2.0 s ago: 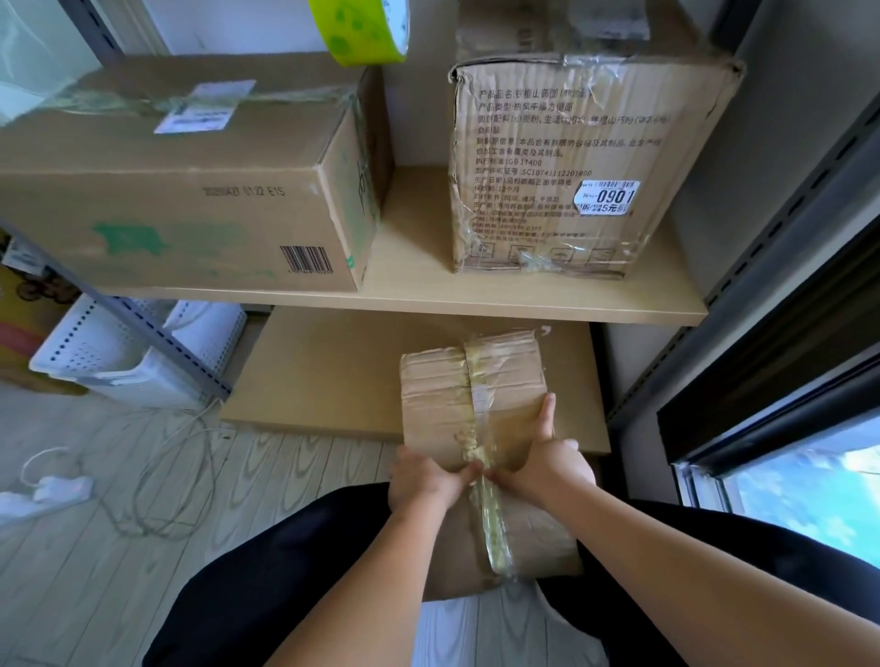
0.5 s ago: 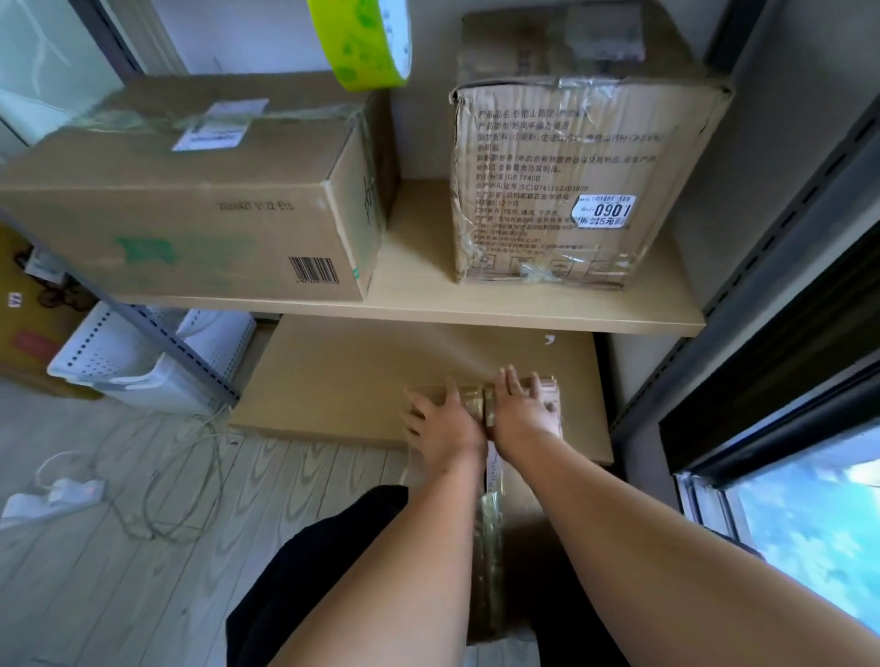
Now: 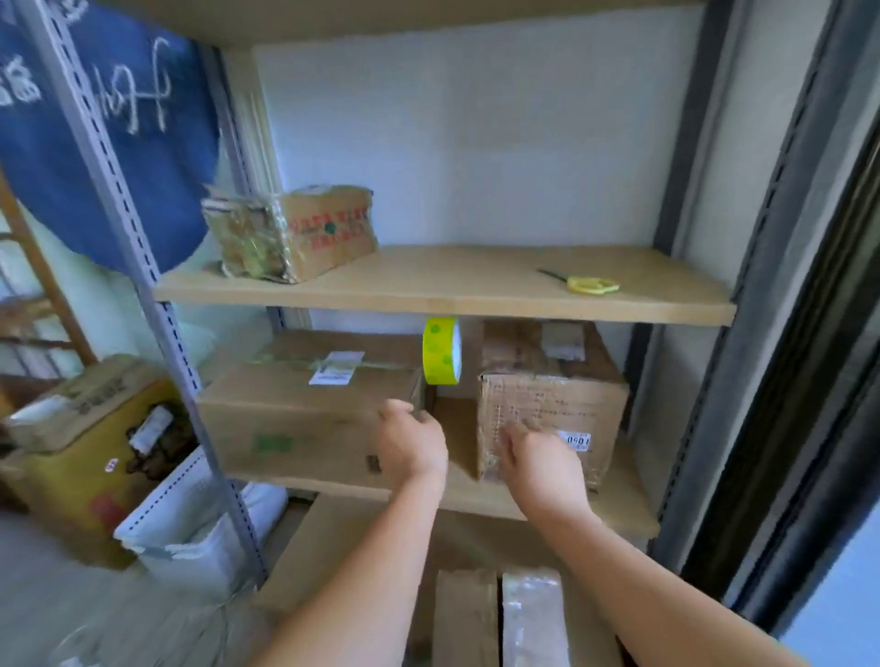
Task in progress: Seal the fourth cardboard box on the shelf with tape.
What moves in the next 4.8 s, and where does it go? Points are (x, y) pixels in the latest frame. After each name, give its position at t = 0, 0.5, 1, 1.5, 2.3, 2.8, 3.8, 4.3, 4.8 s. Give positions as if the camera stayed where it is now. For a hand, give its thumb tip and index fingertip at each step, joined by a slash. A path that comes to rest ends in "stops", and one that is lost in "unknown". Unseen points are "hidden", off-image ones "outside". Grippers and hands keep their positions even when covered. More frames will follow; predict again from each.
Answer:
taped cardboard box: (500, 622) (500, 622) (500, 622) (500, 622) outside outside stops
yellow-green tape roll: (441, 351) (449, 363) (448, 309) (511, 571) (546, 650) (545, 629) (501, 604) (504, 606) (508, 609)
left hand: (415, 416)/(411, 410) (433, 324)/(439, 349) (433, 288)/(441, 321) (521, 541)/(532, 551) (519, 636)/(467, 597) (513, 618)/(471, 567) (512, 620)/(468, 579) unknown
right hand: (504, 438)/(504, 441) (441, 308)/(444, 336) (438, 294)/(441, 296) (509, 501)/(505, 505) (527, 582)/(528, 580) (518, 572)/(516, 570) (504, 559)/(506, 562) unknown

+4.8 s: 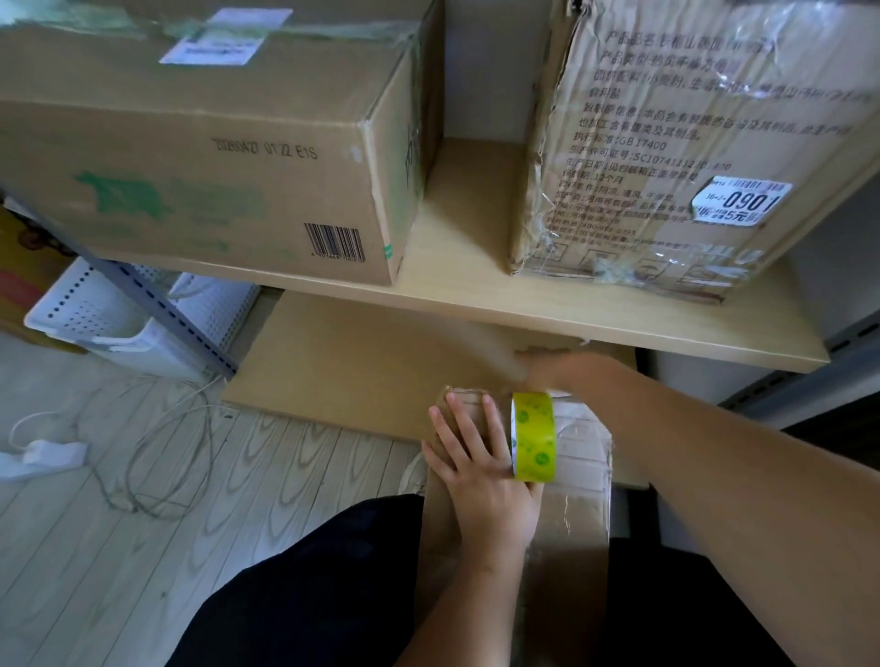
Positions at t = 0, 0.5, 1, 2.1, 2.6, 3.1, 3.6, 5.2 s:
taped cardboard box: (523, 529) (532, 553) (542, 575) (524, 532) (549, 573) (560, 565) (556, 573) (578, 658)
yellow-green tape roll: (533, 436) (534, 453) (555, 451) (549, 592) (568, 611) (568, 611) (568, 611) outside
left hand: (540, 465)/(480, 402) (567, 480)/(539, 469) (567, 458)/(561, 468) (538, 533)/(553, 586) (476, 449)/(436, 444) (508, 429)/(436, 450) (521, 461)/(431, 444) (543, 588)/(428, 507)
right hand: (508, 384)/(513, 357) (501, 390)/(495, 374) (518, 413)/(510, 415) (489, 384)/(512, 374) (571, 425)/(630, 425) (525, 427)/(626, 430) (511, 464)/(631, 429) outside

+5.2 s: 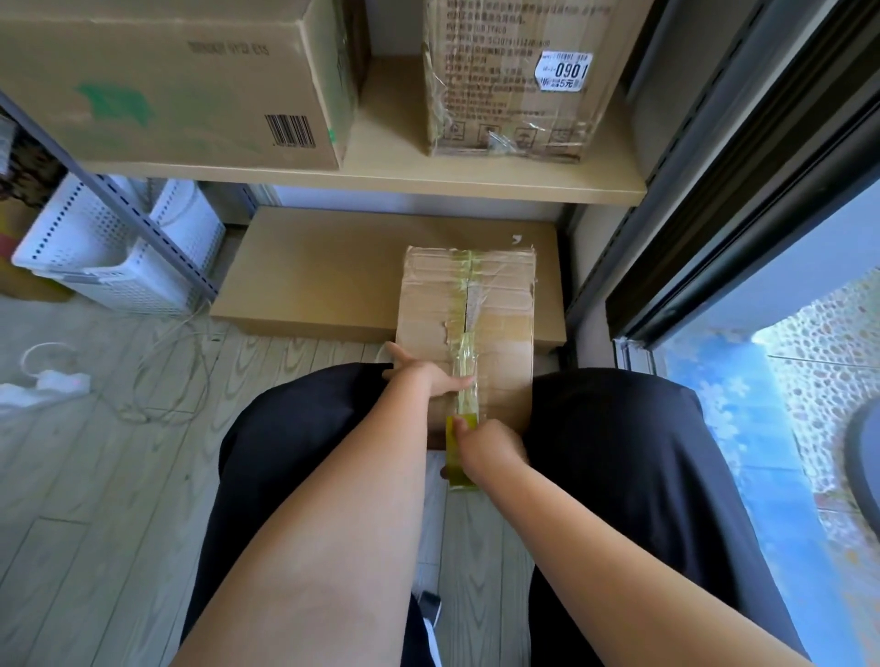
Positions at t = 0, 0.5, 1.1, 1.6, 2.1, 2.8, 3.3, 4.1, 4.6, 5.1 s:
taped cardboard box: (467, 344) (469, 345) (467, 343) (463, 339) (457, 289) (453, 268) (452, 268) (446, 264) stops
yellow-green tape roll: (459, 454) (455, 482) (455, 486) (460, 341) (460, 341) (460, 341) (457, 337) (463, 353) stops
left hand: (473, 377)/(389, 344) (474, 394)/(387, 346) (466, 413)/(384, 346) (461, 424)/(390, 369) (444, 313)/(396, 279) (461, 317)/(462, 275) (460, 318)/(463, 277) (474, 119)/(480, 84) outside (438, 302)/(445, 317)
right hand: (458, 413)/(468, 447) (451, 460)/(468, 441) (456, 450)/(464, 452) (474, 394)/(515, 398) (499, 310)/(509, 328) (490, 313)/(515, 319) (447, 331)/(453, 357) (519, 95)/(520, 129) outside outside

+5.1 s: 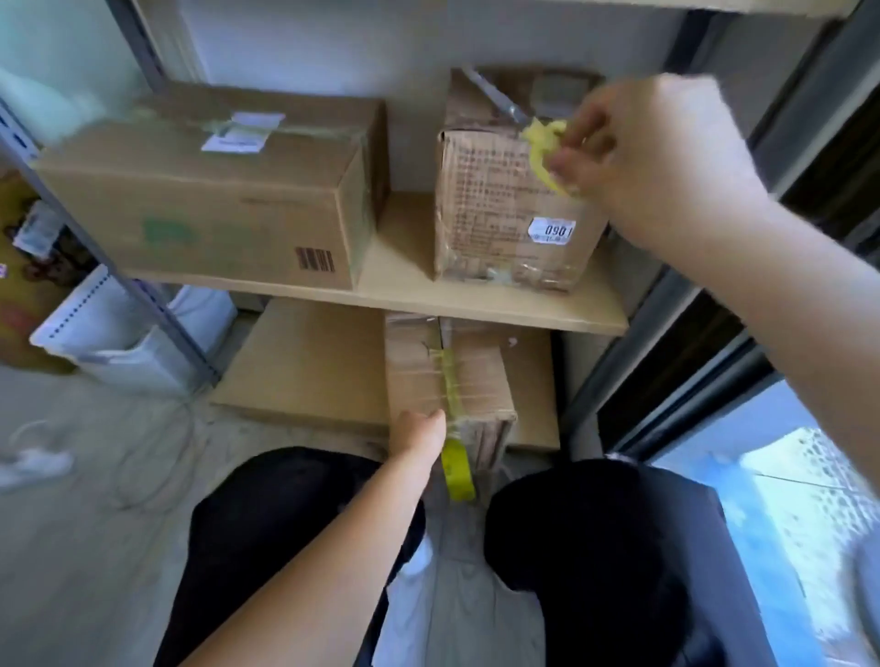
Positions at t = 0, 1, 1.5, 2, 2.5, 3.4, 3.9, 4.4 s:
yellow-green tape roll: (457, 469) (459, 480) (463, 481) (453, 513) (455, 502) (449, 463) (382, 201) (401, 57)
yellow-handled scissors: (529, 131) (509, 440) (498, 442) (506, 435) (500, 426) (488, 394) outside outside
left hand: (435, 413)/(441, 427) (470, 451)/(461, 446) (470, 451)/(462, 448) (460, 478)/(460, 476) (456, 467)/(458, 468) (454, 427)/(460, 429) (397, 134)/(408, 133) outside
right hand: (543, 154)/(566, 157) (508, 453)/(518, 444) (502, 443)/(497, 446) (502, 445)/(507, 447) (506, 421)/(505, 425) (500, 387)/(509, 389) outside outside

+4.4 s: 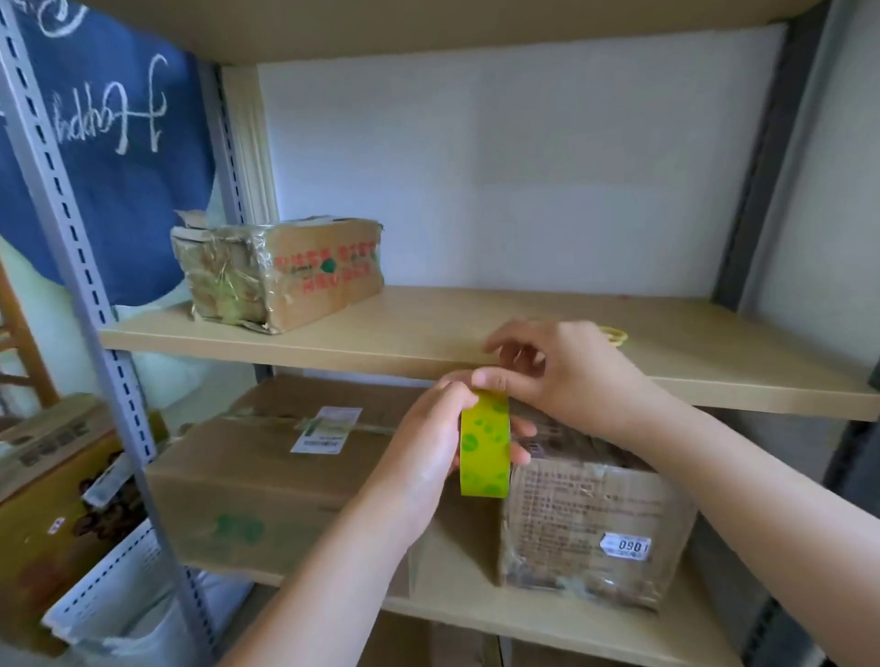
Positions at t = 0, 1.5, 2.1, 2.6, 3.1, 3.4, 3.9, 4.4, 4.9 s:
taped cardboard box: (467, 646) (467, 646) (467, 646) outside outside outside outside outside outside
yellow-green tape roll: (484, 443) (463, 439) (470, 441) (441, 453) stops
left hand: (473, 396)/(503, 387) (469, 373)/(459, 385) (460, 374)/(460, 403) outside (466, 633)/(451, 632) (494, 662)/(461, 630) outside/(455, 656) outside outside
right hand: (476, 367)/(492, 361) (472, 335)/(462, 341) (433, 359)/(465, 317) outside outside outside outside outside outside

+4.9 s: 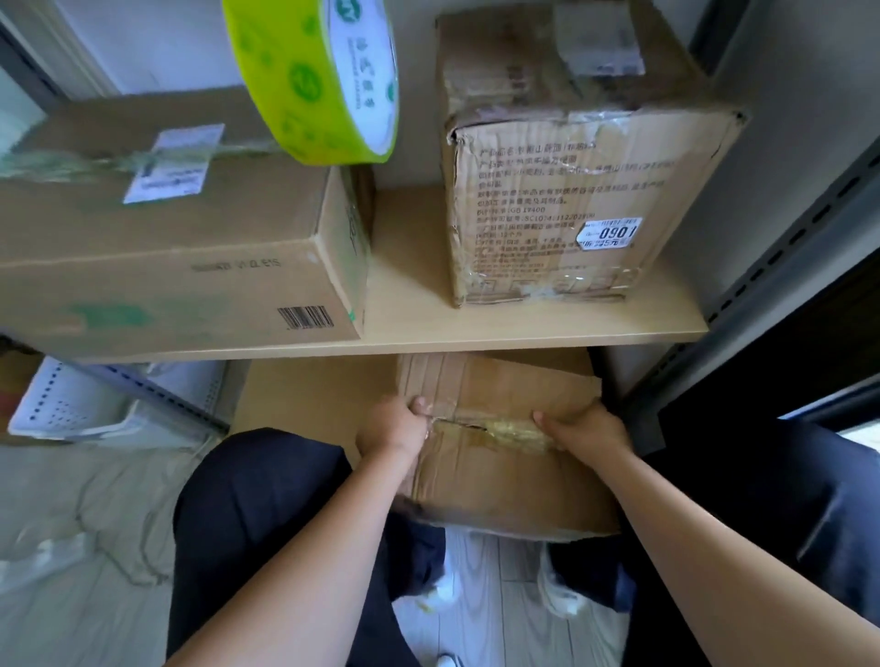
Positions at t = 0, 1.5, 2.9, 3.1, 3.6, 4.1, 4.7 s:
taped cardboard box: (502, 443) (528, 474) outside (700, 545) outside stops
yellow-green tape roll: (314, 76) (314, 76) (314, 76) (314, 76) (340, 72) hidden (588, 107)
left hand: (417, 392)/(401, 418) (362, 383)/(270, 237) (196, 585)/(443, 430) (202, 138)/(245, 174) outside unknown
right hand: (531, 414)/(564, 418) (761, 373)/(685, 383) (757, 277)/(718, 257) (744, 196)/(742, 152) outside unknown

